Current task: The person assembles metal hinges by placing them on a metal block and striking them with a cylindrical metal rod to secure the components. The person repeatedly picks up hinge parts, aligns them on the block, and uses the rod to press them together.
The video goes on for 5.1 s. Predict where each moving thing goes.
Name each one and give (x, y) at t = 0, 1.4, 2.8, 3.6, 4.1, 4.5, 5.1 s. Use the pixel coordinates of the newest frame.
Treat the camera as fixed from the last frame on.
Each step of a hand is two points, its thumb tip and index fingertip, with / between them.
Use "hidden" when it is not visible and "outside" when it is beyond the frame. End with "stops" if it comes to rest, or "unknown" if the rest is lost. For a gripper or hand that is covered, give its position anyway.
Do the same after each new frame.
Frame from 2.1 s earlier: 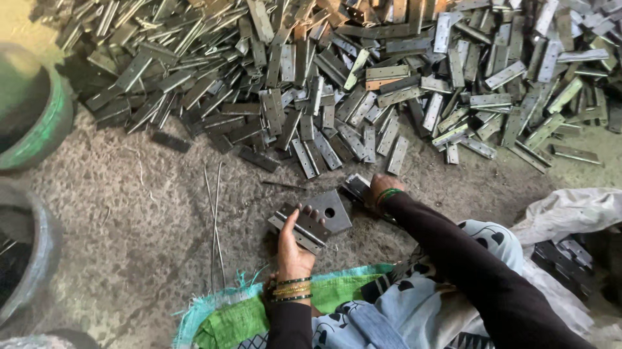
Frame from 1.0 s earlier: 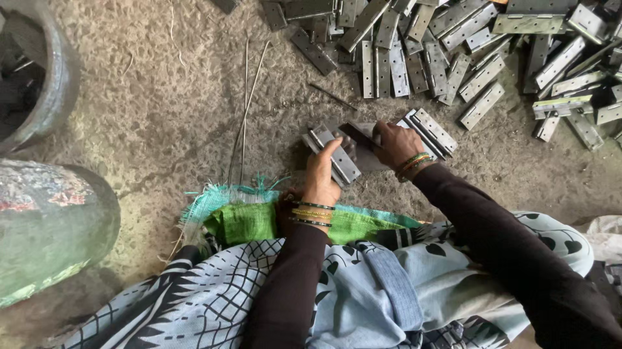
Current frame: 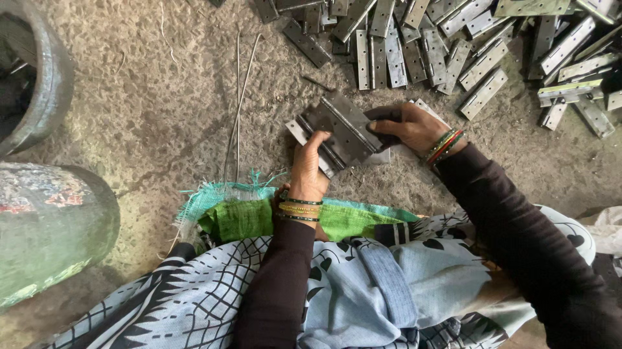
stack of metal hinges: (316, 145) (304, 139) (327, 147) (331, 156) (334, 151) (319, 141) (322, 134)
shiny metal hinge: (428, 111) (428, 111) (414, 121) (408, 127) (367, 147) hidden hidden
left hand: (328, 132)/(328, 130) (306, 126)/(313, 124) (328, 135)/(334, 129) (330, 139)/(337, 136) (330, 128)/(340, 125) (328, 125)/(340, 124) (333, 127)/(346, 129)
right hand: (372, 128)/(364, 119) (368, 137)/(367, 110) (406, 130)/(424, 115) (405, 131)/(418, 120) (379, 111)/(369, 99) (347, 151)/(350, 135) (337, 172)/(331, 159)

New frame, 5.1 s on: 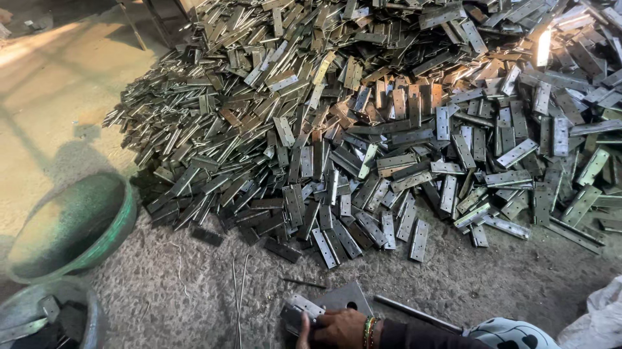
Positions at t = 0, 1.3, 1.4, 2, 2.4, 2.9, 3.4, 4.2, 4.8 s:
stack of metal hinges: (302, 313) (304, 314) (308, 321) (316, 314) (319, 311) (318, 309) (320, 313) (318, 320) (319, 311)
cylindrical metal rod: (418, 314) (418, 314) (418, 314) (418, 314) (378, 313) (381, 292) (356, 262) (334, 288) (316, 268)
left hand: (313, 305)/(326, 303) (324, 315)/(320, 304) (327, 316)/(323, 303) (331, 318)/(321, 301) (336, 316)/(325, 301) (333, 312)/(324, 297) (335, 316)/(324, 301) (329, 310)/(321, 299) (335, 313)/(325, 301)
right hand: (320, 340)/(312, 331) (494, 234)/(521, 197) (474, 252)/(485, 226) (389, 291)/(394, 286) (398, 314)/(399, 306) (387, 294)/(390, 288) (355, 257)/(353, 264) (340, 279)/(337, 287) (337, 274)/(337, 286)

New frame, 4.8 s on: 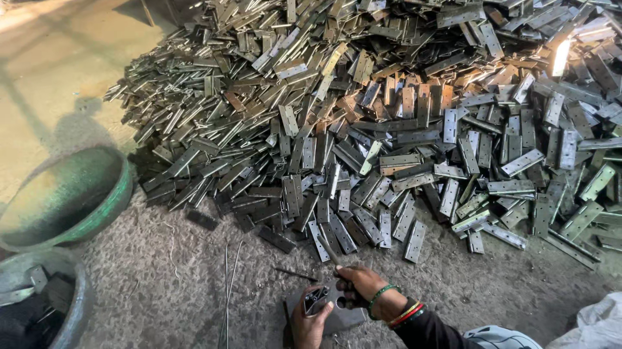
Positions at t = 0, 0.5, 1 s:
stack of metal hinges: (316, 301) (310, 296) (315, 286)
cylindrical metal rod: (333, 259) (286, 292) (260, 289)
left hand: (331, 305)/(321, 292) (329, 291)/(325, 291) (324, 288)/(319, 277)
right hand: (339, 266)/(338, 278) (335, 310)/(337, 302) (341, 289)/(345, 293)

